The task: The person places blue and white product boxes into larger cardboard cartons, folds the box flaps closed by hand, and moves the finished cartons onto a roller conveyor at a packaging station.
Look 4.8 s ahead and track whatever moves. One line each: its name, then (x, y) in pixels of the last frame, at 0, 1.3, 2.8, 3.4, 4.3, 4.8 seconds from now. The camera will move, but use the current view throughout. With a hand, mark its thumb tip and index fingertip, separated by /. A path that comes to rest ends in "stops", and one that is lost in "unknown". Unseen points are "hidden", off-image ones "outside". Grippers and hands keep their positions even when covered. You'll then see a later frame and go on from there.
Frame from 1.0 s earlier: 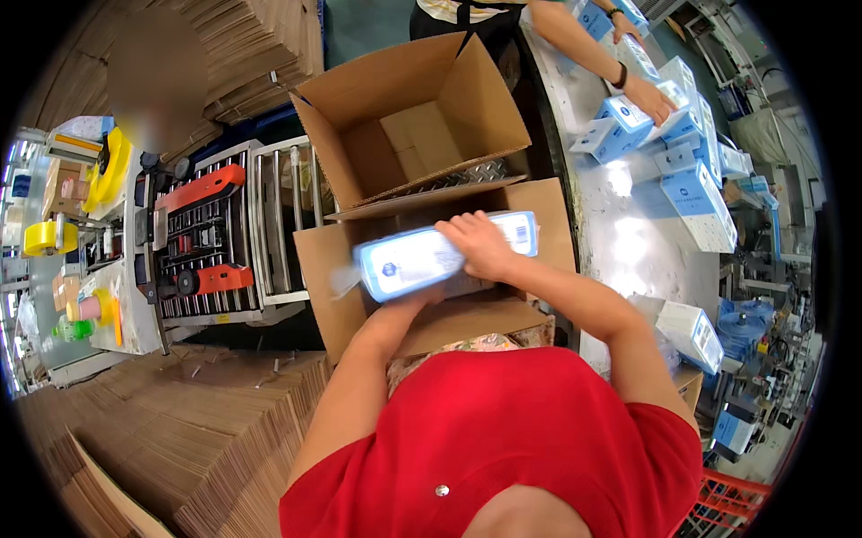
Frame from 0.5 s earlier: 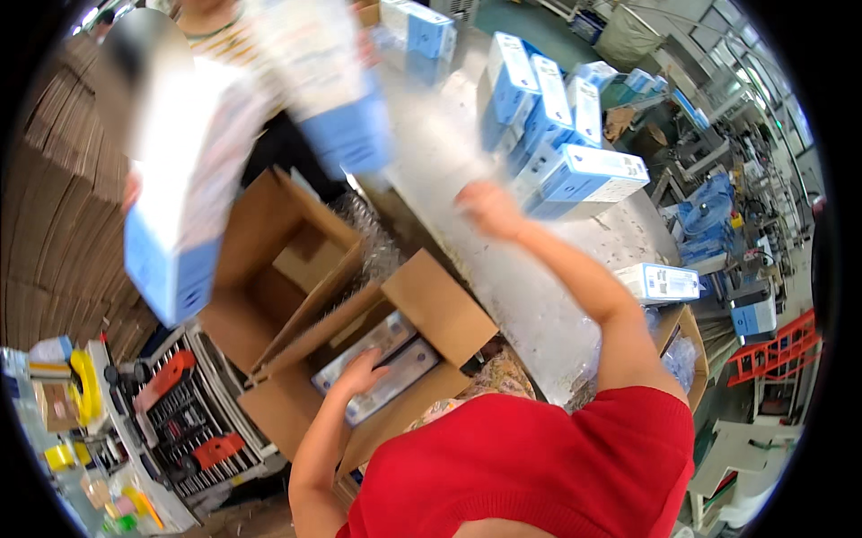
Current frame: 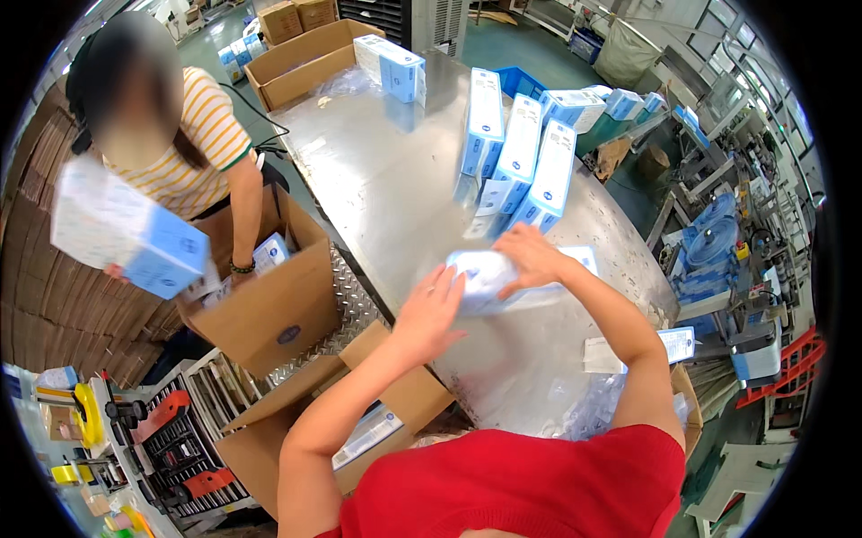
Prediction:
blue and white product box: (519, 276) (359, 458) stops
blue and white product box: (548, 178) (354, 336) (334, 396) (337, 402) (337, 402) hidden
blue and white product box: hidden hidden (555, 172) (554, 168) (442, 277) (314, 427)
blue and white product box: hidden hidden hidden (543, 129) (503, 171) (392, 263)
left hand: (461, 328)/(461, 278) (360, 427)/(351, 407) (334, 409)/(328, 392) (335, 392)/(333, 384) (455, 284)/(449, 242) (329, 437)/(312, 403)
right hand: (507, 291)/(498, 254) (433, 366)/(417, 299) (540, 374)/(543, 372) (540, 179)/(533, 158) (527, 188)/(519, 151) (455, 295)/(442, 233)

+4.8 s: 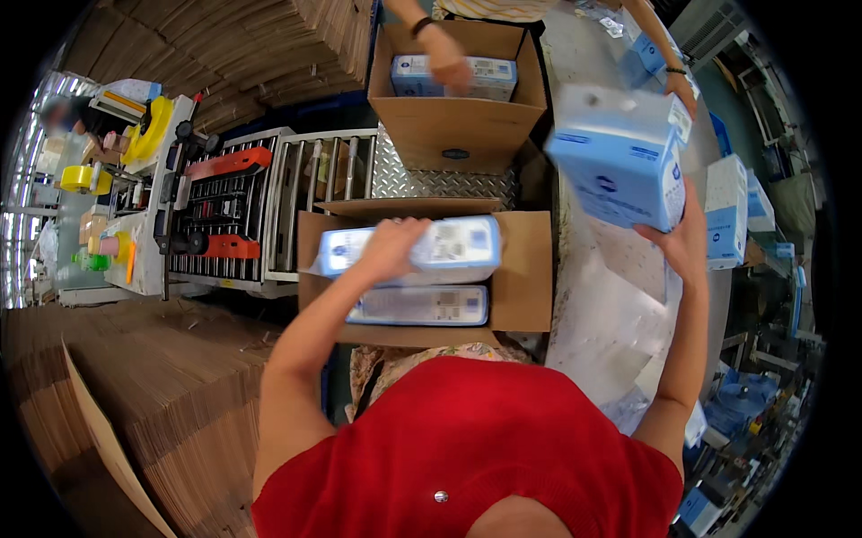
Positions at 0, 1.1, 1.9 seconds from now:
cardboard carton: (424, 276) (446, 268) (432, 264)
blue and white product box: (409, 249) (447, 233) hidden
blue and white product box: (620, 161) (449, 273) hidden
left hand: (414, 267)/(425, 226) (410, 318)/(395, 262) (390, 256)/(363, 231)
right hand: (644, 225)/(669, 175) (545, 275)/(555, 270) (500, 261)/(508, 248)

